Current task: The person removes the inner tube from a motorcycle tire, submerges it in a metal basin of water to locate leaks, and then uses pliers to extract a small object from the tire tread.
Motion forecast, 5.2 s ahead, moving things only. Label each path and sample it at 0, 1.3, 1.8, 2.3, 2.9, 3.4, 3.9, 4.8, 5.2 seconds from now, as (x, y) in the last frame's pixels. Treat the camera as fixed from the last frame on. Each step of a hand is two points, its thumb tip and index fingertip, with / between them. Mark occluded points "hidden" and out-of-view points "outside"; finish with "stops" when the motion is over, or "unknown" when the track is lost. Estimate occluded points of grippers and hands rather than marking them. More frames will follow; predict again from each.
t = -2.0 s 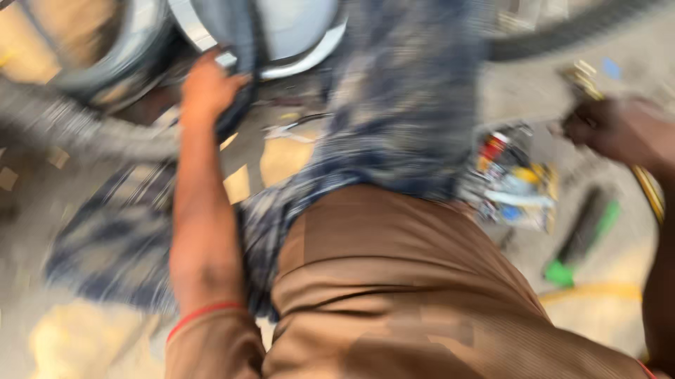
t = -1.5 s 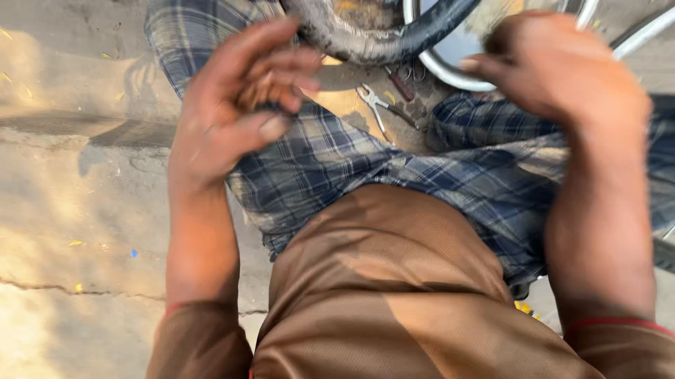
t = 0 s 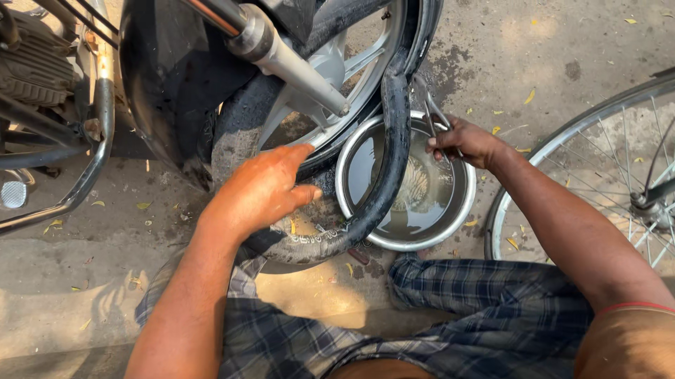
black rubber inner tube: (359, 226) (368, 250) (369, 249) (369, 247) (370, 253) (370, 241) (369, 252) stops
metal pliers: (432, 111) (409, 70) (407, 64) (409, 58) (412, 61) (410, 45) (411, 56) (406, 67) (406, 66)
left hand: (319, 192)/(313, 144) (390, 48)/(387, 47) (390, 48)/(387, 50) (394, 39)/(390, 42) (389, 43)/(387, 43) (391, 34)/(393, 45) (386, 41)/(387, 45) (386, 48)/(386, 42) (392, 42)/(385, 40)
right hand: (432, 144)/(429, 127) (419, 97)/(416, 80) (409, 85)/(414, 96) (417, 88)/(415, 91) (417, 81)/(424, 94) (417, 77)/(429, 102) (417, 69)/(433, 94) (423, 96)/(421, 93) (416, 88)/(415, 90)

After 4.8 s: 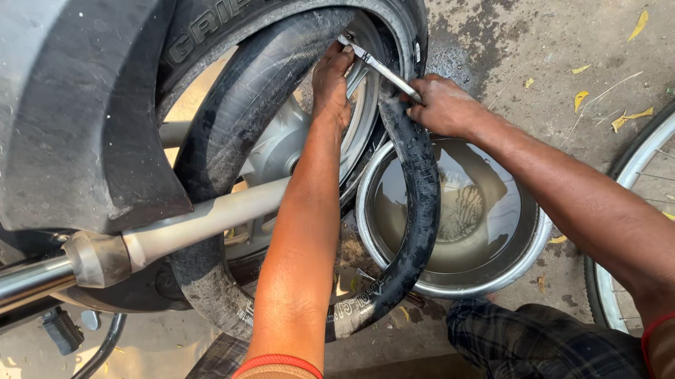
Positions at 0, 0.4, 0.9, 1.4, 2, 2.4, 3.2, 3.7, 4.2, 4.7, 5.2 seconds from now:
black rubber inner tube: (395, 282) (391, 282) (395, 284) (392, 275) (395, 279) (402, 266) (418, 253) (417, 244) (408, 244) (391, 276) (391, 276)
metal pliers: (380, 68) (381, 63) (387, 63) (380, 41) (386, 62) (382, 78) (382, 74) (385, 65) (399, 67) (528, 123) (531, 137)
left hand: (347, 51)/(349, 36) (349, 46)/(346, 34) (349, 45)/(346, 33) (340, 41)/(353, 40) (351, 46)/(346, 39) (370, 46)/(379, 45) (370, 33)/(380, 35) (381, 35)/(383, 43) (387, 40)/(375, 33) (365, 246)/(345, 217) (216, 275)/(225, 266)
right hand: (406, 111)/(405, 101) (396, 101)/(400, 94) (395, 94)/(409, 93) (395, 87)/(419, 104) (402, 103)/(392, 87) (394, 103)/(407, 114) (398, 83)/(421, 100) (398, 88)/(408, 93) (428, 101)/(428, 90) (511, 113)/(526, 94) (436, 147)/(459, 126)

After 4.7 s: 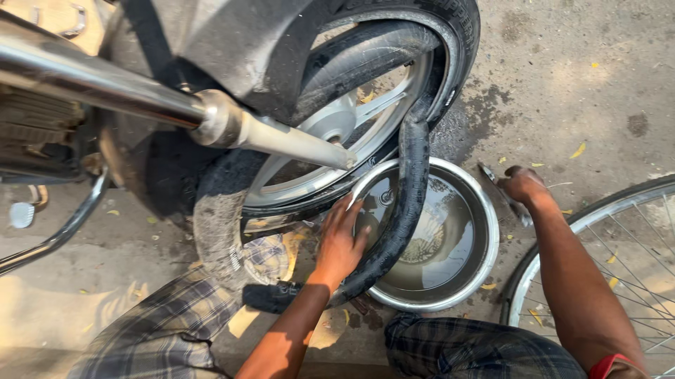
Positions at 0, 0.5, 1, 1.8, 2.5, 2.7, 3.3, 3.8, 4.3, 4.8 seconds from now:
black rubber inner tube: (369, 272) (369, 272) (362, 282) (356, 277) (352, 280) (352, 281) (348, 285) (344, 281) (343, 274) (331, 269)
metal pliers: (504, 192) (511, 200) (519, 209) stops
round metal basin: (422, 234) (422, 234) (422, 234) (422, 234) (422, 234) (422, 234) (422, 234) (437, 235) (449, 229) (457, 225)
left hand: (367, 228)/(360, 198) (202, 221)/(213, 216) (231, 197)/(243, 191) (223, 202)/(239, 194) (244, 206)/(245, 190) (233, 200)/(239, 191) (345, 286)/(327, 241) (393, 233)/(384, 189) (394, 223)/(387, 183) (387, 215)/(384, 198)
right hand: (493, 183)/(505, 174) (437, 181)/(456, 174) (399, 191)/(432, 187) (391, 197)/(416, 199) (380, 207)/(402, 211) (380, 208)/(399, 214) (487, 236)/(524, 253) (469, 245)/(480, 258) stops

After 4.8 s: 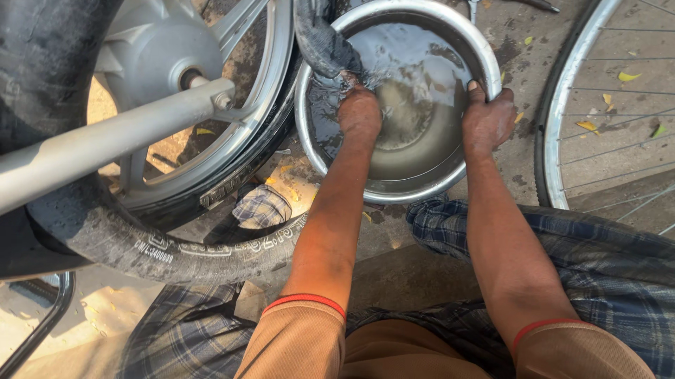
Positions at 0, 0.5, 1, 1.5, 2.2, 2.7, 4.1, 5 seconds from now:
black rubber inner tube: (337, 195) (343, 192) (339, 218) (325, 262) (338, 254) (338, 250) (338, 240) hidden
round metal basin: (398, 101) (390, 120) (396, 207) stops
left hand: (366, 103)/(352, 86) (369, 109)/(347, 77) (359, 142)/(314, 96) (106, 10)/outside outside outside (174, 22)/outside unknown
right hand: (470, 86)/(494, 97) (474, 94)/(502, 103) (423, 92)/(433, 86) outside (28, 29)/outside (38, 21)/outside outside outside

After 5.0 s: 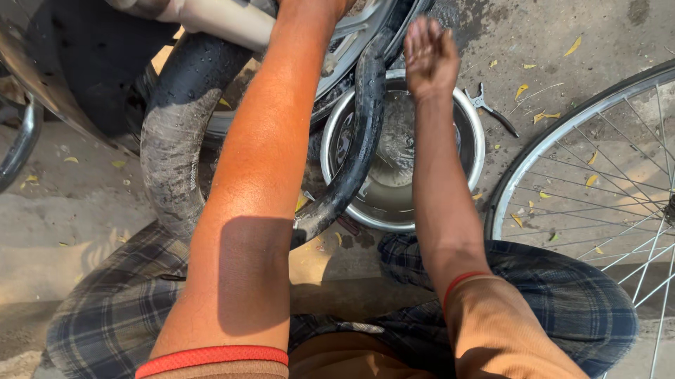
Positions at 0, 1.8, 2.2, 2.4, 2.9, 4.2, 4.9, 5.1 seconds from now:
black rubber inner tube: hidden (332, 183) (337, 179) (330, 191) (291, 218) (305, 198) (301, 213) (299, 216)
round metal basin: (402, 151) (402, 133) (413, 122) (415, 125) (415, 152) (410, 182) stops
right hand: (442, 50)/(429, 45) (371, 176)/(377, 170) (357, 191)/(367, 178) (367, 186)/(372, 177) (382, 221)/(389, 210) (405, 140)/(447, 64) (411, 94)/(438, 80) (462, 94)/(500, 85)

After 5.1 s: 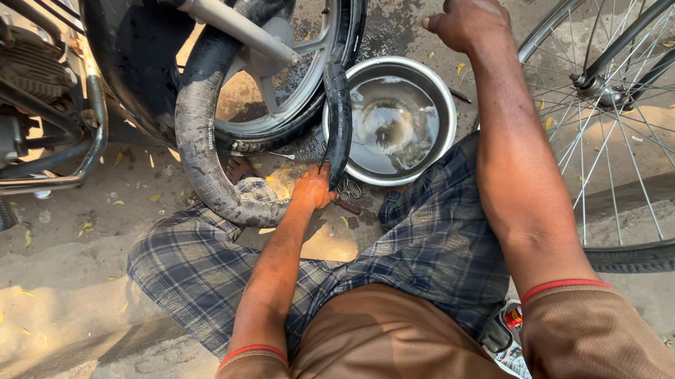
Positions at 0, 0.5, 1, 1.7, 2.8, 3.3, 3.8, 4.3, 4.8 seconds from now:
black rubber inner tube: (322, 187) (309, 182) (332, 190) (303, 106) (353, 187) (350, 181) (341, 180) (340, 192) (331, 192)
left hand: (336, 197)/(325, 160) (331, 190)/(324, 149) (352, 208)/(340, 156) (345, 96)/(317, 44) (356, 218)/(368, 172) (350, 186)/(352, 173) (342, 182)/(346, 170) (337, 201)/(345, 184) (333, 200)/(342, 177)

